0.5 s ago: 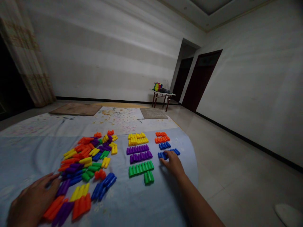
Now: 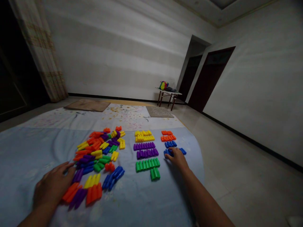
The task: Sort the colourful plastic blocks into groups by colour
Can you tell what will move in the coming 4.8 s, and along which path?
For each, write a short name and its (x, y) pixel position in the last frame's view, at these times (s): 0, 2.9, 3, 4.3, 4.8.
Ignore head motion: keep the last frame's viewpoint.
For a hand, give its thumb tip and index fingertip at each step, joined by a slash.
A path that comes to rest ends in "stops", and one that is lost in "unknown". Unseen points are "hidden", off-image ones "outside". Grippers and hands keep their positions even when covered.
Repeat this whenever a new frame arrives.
blue plastic block: (109, 182) (109, 182) (109, 182) (156, 140) (173, 143)
right hand: (167, 154)/(169, 149) (162, 143)/(161, 142) (155, 146)/(154, 145) (157, 146)/(158, 140) (174, 142)/(175, 141)

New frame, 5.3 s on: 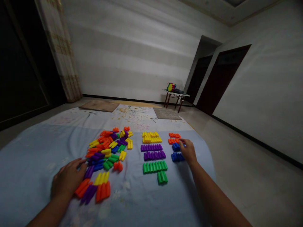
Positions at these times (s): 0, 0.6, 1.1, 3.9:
orange three-peg block: (103, 192) (102, 195) (123, 184) (171, 136)
right hand: (179, 142)/(177, 141) (102, 207)/(103, 186) (125, 192)/(122, 178) (171, 138)/(170, 135)

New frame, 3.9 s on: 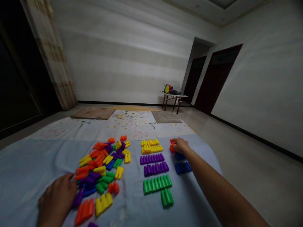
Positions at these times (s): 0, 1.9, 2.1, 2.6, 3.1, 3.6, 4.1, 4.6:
small orange block: (114, 188) (123, 195) (142, 162) (182, 145) (180, 143) (182, 150) stops
orange three-peg block: (85, 211) (85, 211) (85, 211) (85, 211) (85, 211) (85, 211) (106, 193) (124, 177)
right hand: (174, 145)/(171, 142) (124, 200)/(124, 189) (143, 164)/(143, 161) (181, 144)/(182, 143) (177, 142)/(177, 141) (97, 217)/(92, 207) (103, 215)/(102, 210) (122, 183)/(125, 175)

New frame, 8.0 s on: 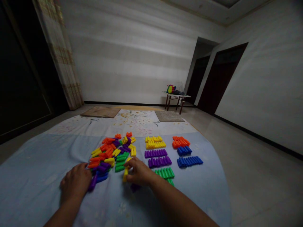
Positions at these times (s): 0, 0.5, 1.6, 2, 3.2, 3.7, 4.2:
yellow three-peg block: (126, 174) (137, 153) (150, 141) stops
purple two-peg block: (135, 187) (135, 187) (135, 187) (135, 186) (149, 154) stops
left hand: (87, 169)/(87, 164) (86, 169)/(86, 165) (86, 169)/(87, 165) (87, 169)/(87, 165) (87, 170)/(87, 165) (86, 171)/(87, 165) (89, 162)/(89, 163)
right hand: (127, 180)/(124, 166) (143, 159)/(140, 149) (154, 153)/(150, 148) (139, 190)/(134, 183) (147, 153)/(150, 150) (171, 160)/(169, 162) (173, 166)/(171, 167)

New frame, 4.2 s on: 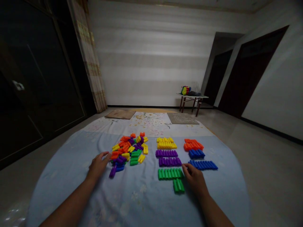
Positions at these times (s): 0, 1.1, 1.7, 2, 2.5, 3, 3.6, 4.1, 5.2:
purple two-peg block: (121, 159) (155, 160) (155, 157) (162, 158) stops
purple two-peg block: (113, 172) (113, 172) (113, 172) (113, 172) (113, 172) (113, 172) (113, 169) (113, 168) (145, 171)
left hand: (111, 153)/(111, 154) (156, 164)/(157, 157) (157, 162)/(157, 153) (164, 162)/(164, 154) (164, 163)/(164, 155) (164, 165)/(165, 155) (120, 167)/(116, 166) (115, 168)/(114, 164) (144, 176)/(147, 165)

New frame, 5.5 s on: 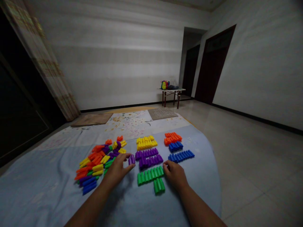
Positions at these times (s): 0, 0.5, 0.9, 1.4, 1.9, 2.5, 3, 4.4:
purple two-peg block: (132, 160) (144, 150) (142, 152) (140, 155) stops
yellow two-peg block: (98, 169) (98, 169) (98, 169) (98, 169) (98, 168) (102, 187) (103, 186) (138, 138)
left hand: (134, 164)/(132, 156) (146, 154)/(144, 148) (145, 151)/(140, 145) (106, 165)/(108, 160) (99, 170)/(102, 165) (107, 185)/(100, 182) (105, 187)/(103, 179) (138, 141)/(140, 136)

